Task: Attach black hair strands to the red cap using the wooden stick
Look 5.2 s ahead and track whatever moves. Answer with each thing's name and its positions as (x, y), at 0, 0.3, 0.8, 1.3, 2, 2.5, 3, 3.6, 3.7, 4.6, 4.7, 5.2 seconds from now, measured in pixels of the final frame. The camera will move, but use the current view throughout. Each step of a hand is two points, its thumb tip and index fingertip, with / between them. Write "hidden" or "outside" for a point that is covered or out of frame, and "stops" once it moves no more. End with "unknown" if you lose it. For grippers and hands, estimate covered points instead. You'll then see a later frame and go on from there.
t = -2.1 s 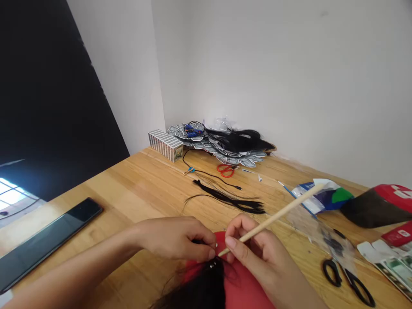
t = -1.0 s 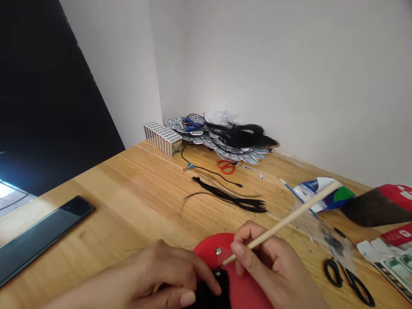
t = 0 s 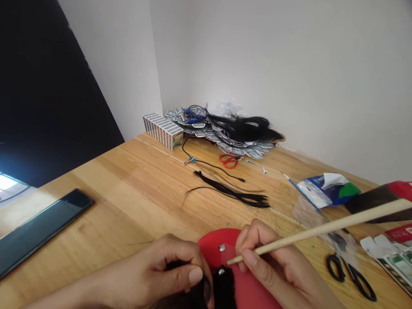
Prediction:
wooden stick: (319, 231) (322, 234) (324, 236) (327, 250) (324, 237) (324, 237) (323, 242) (325, 254) (326, 253) (311, 229) (314, 231) (318, 235)
thin lock of black hair: (205, 286) (205, 285) (203, 289) (204, 294) (203, 291) (202, 287) (200, 281) (200, 281) (200, 278) (197, 266) stops
left hand: (212, 272)/(215, 307) (210, 267)/(213, 304) (208, 273)/outside (211, 278)/outside (208, 273)/outside (210, 271)/(199, 302) (206, 265)/(196, 289) (209, 263)/(197, 289) (208, 264)/(195, 285) (202, 248)/(192, 272) (203, 248)/(192, 272) (205, 251)/(192, 272)
right hand: (242, 243)/(239, 263) (241, 242)/(241, 267) (241, 243)/(241, 268) (241, 253)/(242, 274) (243, 248)/(246, 273) (243, 246)/(245, 272) (243, 248)/(246, 272) (246, 254)/(248, 278) (243, 252)/(245, 276) (242, 243)/(245, 269) (243, 245)/(244, 269) (242, 247)/(241, 270)

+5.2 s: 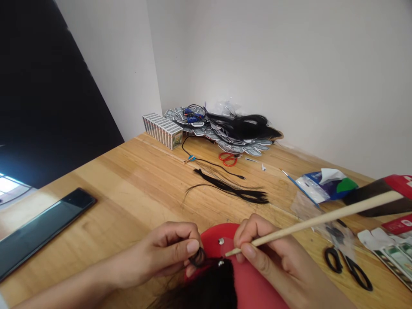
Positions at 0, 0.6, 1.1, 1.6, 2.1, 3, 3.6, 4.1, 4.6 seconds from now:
wooden stick: (312, 223) (319, 227) (307, 221) (324, 238) (302, 224) (283, 210) (318, 215) hidden (259, 286)
thin lock of black hair: (198, 256) (198, 256) (192, 240) (187, 235) (190, 231) (194, 239) (167, 197) (173, 195) (185, 200)
left hand: (206, 241)/(194, 263) (206, 242)/(194, 263) (194, 226)/(191, 250) (187, 222)/(177, 244) (194, 217)/(182, 238) (200, 225)/(186, 246) (177, 183)/(182, 196) (185, 186)/(183, 201) (195, 195)/(183, 208)
right hand: (241, 238)/(240, 260) (242, 236)/(243, 260) (241, 235)/(242, 259) (234, 240)/(229, 261) (236, 237)/(235, 262) (232, 233)/(234, 259) (242, 228)/(241, 254) outside/(320, 288) (237, 288)/(229, 259)

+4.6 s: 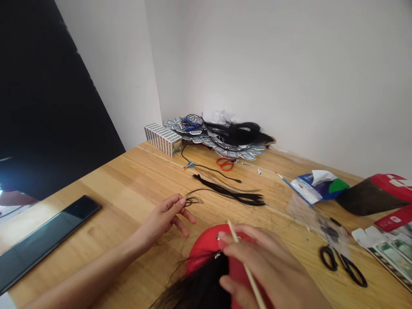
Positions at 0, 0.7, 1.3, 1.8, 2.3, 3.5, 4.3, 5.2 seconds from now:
wooden stick: (248, 271) (224, 277) (300, 242) (337, 246) (360, 256) (411, 221) (342, 239) (312, 241)
thin lock of black hair: (185, 203) (187, 204) (271, 193) (273, 192) (275, 188) (254, 173) (252, 185) (266, 204)
left hand: (193, 197)/(183, 211) (194, 197)/(188, 211) (293, 191)/(273, 209) (266, 187)/(252, 208) (271, 188)/(260, 207) (254, 158)/(230, 178) (253, 175)/(237, 193) (267, 195)/(262, 198)
right hand: (229, 273)/(224, 252) (216, 308)/(201, 298) (264, 207)/(255, 188) (284, 195)/(271, 201) (300, 205)/(283, 200) (327, 184)/(326, 190) (308, 196)/(298, 188) (293, 214)/(284, 220)

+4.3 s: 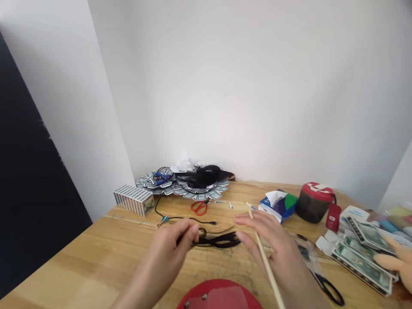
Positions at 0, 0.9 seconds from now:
wooden stick: (265, 260) (247, 271)
thin lock of black hair: (201, 233) (216, 246)
left hand: (198, 224)/(192, 244) (212, 238)/(215, 241)
right hand: (239, 229)/(234, 223) (233, 249)/(226, 259)

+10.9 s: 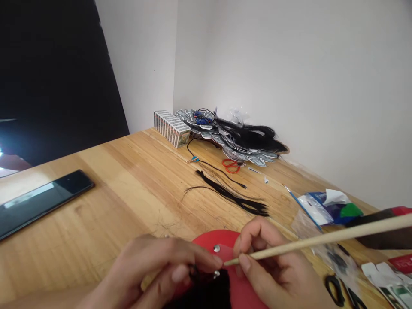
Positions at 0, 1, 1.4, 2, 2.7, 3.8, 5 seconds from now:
wooden stick: (319, 240) (297, 230) (294, 228) (286, 224) (286, 224) (305, 231) (293, 229)
thin lock of black hair: (196, 273) (197, 259) (199, 263) (185, 270) (164, 280) (169, 272) (190, 249)
left hand: (189, 257)/(213, 263) (215, 261)/(200, 283) (211, 266)/(208, 290) (195, 267)/(194, 278) (203, 281)/(219, 291) (204, 274)/(219, 289) (195, 238)/(191, 257)
right hand: (232, 260)/(242, 260) (240, 257)/(243, 258) (240, 253)/(244, 256) (237, 245)/(242, 250) (236, 239)/(240, 244) (236, 250)/(244, 257) (237, 242)/(239, 264)

